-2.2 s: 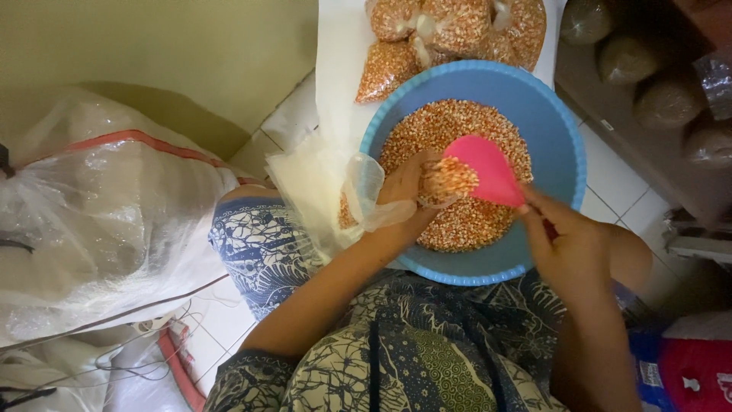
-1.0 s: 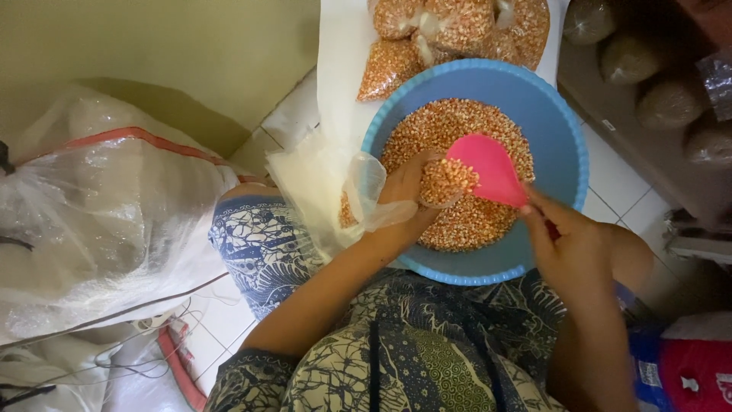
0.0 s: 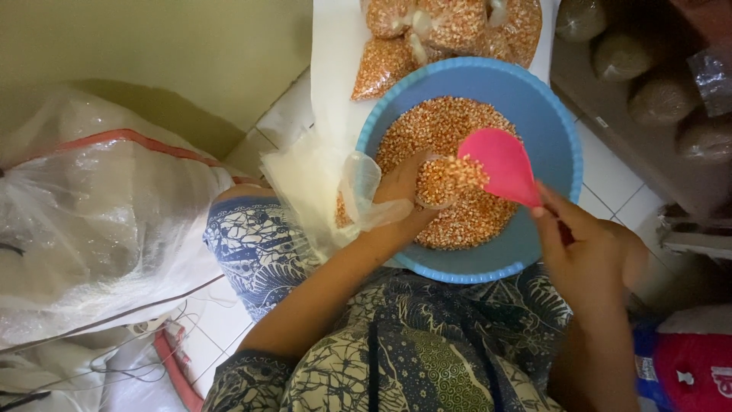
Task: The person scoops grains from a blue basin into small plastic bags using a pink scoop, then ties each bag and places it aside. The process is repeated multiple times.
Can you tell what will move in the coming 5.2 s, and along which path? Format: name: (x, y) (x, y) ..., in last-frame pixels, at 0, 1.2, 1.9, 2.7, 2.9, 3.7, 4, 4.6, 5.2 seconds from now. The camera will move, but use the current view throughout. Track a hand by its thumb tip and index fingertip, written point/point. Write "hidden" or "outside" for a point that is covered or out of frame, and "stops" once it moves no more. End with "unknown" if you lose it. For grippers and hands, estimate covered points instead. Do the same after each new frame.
pink plastic scoop: (506, 172) (465, 183) (503, 163) (459, 180) stops
small clear plastic cup: (437, 184) (431, 188) (439, 185) (463, 200) (478, 212) (471, 207) (459, 215) (376, 231) (377, 199)
open clear plastic bag: (360, 196) (360, 196) (360, 196) (360, 196) (360, 196) (360, 196) (345, 187) (338, 189) (332, 196)
left hand: (446, 205)/(430, 152) (459, 207)/(431, 154) (464, 206)/(427, 142) (473, 241)/(438, 140) (483, 258)/(457, 153) (351, 194)/(353, 182) (336, 196)/(334, 174) (329, 223)/(336, 177) (324, 223)/(337, 168)
right hand: (540, 216)/(545, 185) (492, 228)/(496, 196) (521, 210)/(531, 180) (484, 235)/(502, 176) (474, 251)/(494, 179) (451, 237)/(478, 175) (439, 247)/(469, 175) (372, 271)/(366, 185) (367, 240)/(379, 161)

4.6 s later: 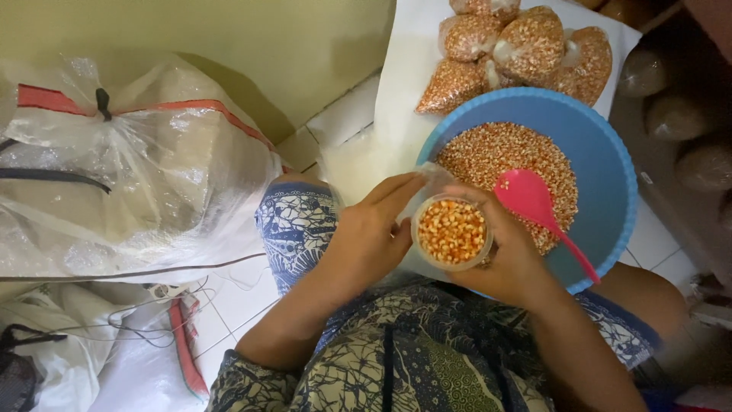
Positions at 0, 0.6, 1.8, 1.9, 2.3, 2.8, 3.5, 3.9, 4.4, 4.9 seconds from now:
small clear plastic cup: (452, 232) (455, 204) stops
open clear plastic bag: (421, 189) (416, 194) (410, 194) stops
left hand: (408, 218)/(424, 178) (407, 216)/(428, 169) (401, 216)/(418, 166) stops
right hand: (441, 269)/(450, 189) (439, 241)/(463, 170) (435, 233)/(481, 173) (437, 234)/(479, 177) (434, 230)/(481, 173) (436, 232)/(481, 174) (436, 236)/(472, 177) (436, 234)/(472, 173) (436, 235)/(474, 180) (441, 233)/(471, 179)

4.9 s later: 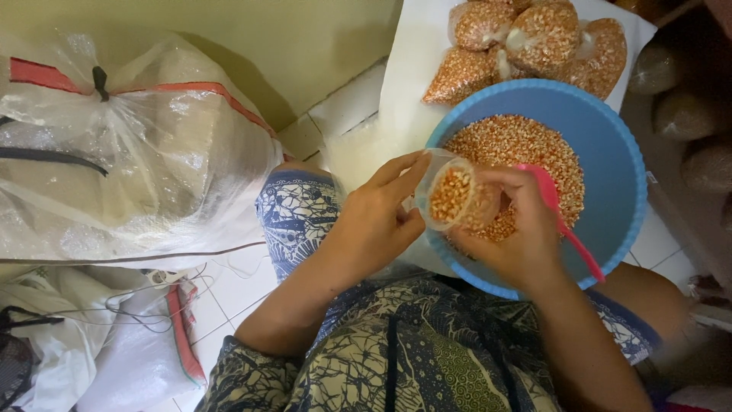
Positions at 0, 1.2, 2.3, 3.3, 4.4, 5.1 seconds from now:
right hand: (451, 227)/(486, 172) (456, 222)/(491, 164) (449, 226)/(485, 169) (444, 222)/(493, 160) (449, 228)/(492, 168) (441, 229)/(470, 172)

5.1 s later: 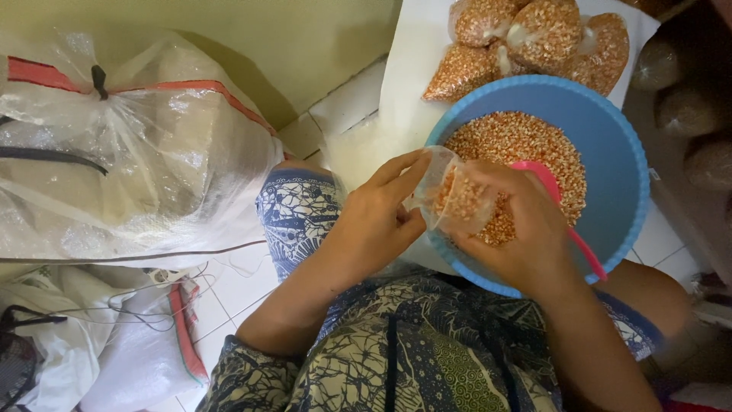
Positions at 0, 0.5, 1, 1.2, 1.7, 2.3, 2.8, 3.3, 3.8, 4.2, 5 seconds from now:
pink plastic scoop: (550, 189) (550, 189) (550, 189) (550, 189) (550, 189) (550, 189) (550, 189) (550, 189) (550, 189) (591, 177) (592, 199)
small clear plastic cup: (463, 197) (460, 199) (462, 199) (462, 200) (459, 203) (453, 203) (457, 198) (598, 204) (533, 218) (527, 215) (512, 200)
open clear plastic bag: (423, 187) (423, 186) (422, 187) (422, 187) (423, 188) (419, 188) (420, 188) (433, 205) stops
left hand: (413, 215)/(433, 158) (414, 216)/(432, 158) (416, 217)/(432, 158) (413, 217)/(435, 158) (415, 215)/(437, 160) (412, 216)/(432, 161) (419, 220)/(439, 160) (516, 299)/(532, 237) (532, 252)/(540, 200) (532, 248)/(523, 183) (501, 220)/(511, 169)
right hand: (442, 230)/(471, 172) (446, 232)/(466, 180) (444, 233)/(471, 169) (447, 234)/(471, 170) (447, 238)/(466, 179) (451, 234)/(460, 190) (447, 233)/(467, 179) (562, 227)/(627, 176) (536, 250)/(587, 192) (595, 216)/(600, 205) (599, 249)/(604, 219)

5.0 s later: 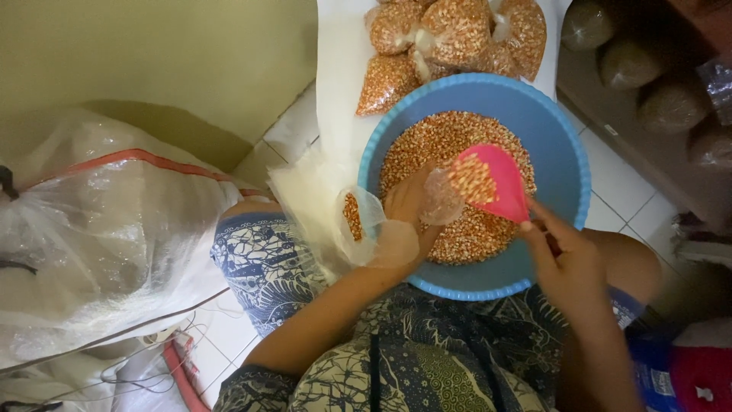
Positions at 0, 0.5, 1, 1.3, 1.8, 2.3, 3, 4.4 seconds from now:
pink plastic scoop: (499, 188) (511, 176) (501, 199) (500, 195) (526, 177) (497, 189) (497, 181) (482, 191)
right hand: (526, 230)/(528, 198) (537, 216)/(539, 182) (533, 233)/(528, 208) (532, 235)/(531, 202) (555, 218)/(555, 184) (522, 220)/(521, 190) (528, 222)/(531, 190) (512, 234)/(513, 202)

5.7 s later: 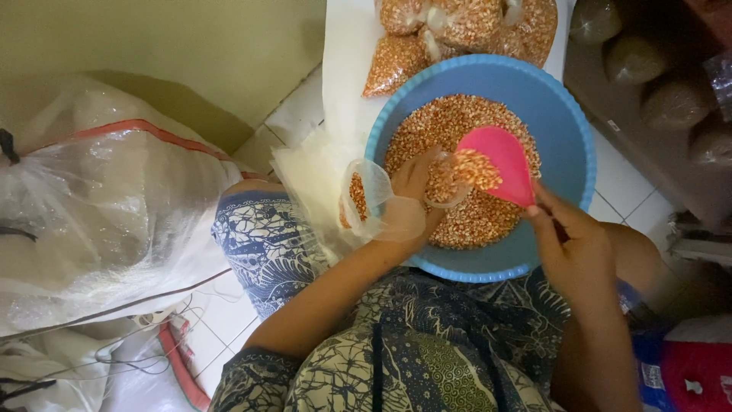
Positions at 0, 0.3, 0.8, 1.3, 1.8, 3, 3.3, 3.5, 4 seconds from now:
pink plastic scoop: (502, 171) (510, 160) (490, 167) (500, 172) (525, 153) (508, 163) (468, 202) (493, 174) (509, 171)
left hand: (441, 202)/(438, 151) (448, 200)/(439, 149) (462, 199)/(437, 148) (454, 196)/(438, 149) (444, 205)/(437, 151) (442, 203)/(434, 149) (462, 206)/(438, 150) (460, 203)/(440, 149) (451, 198)/(436, 150)
right hand: (531, 213)/(535, 179) (537, 202)/(541, 170) (512, 200)/(508, 182) (527, 217)/(533, 185) (551, 192)/(546, 162) (538, 207)/(543, 175) (474, 220)/(471, 210) (512, 212)/(505, 187) (540, 216)/(543, 184)

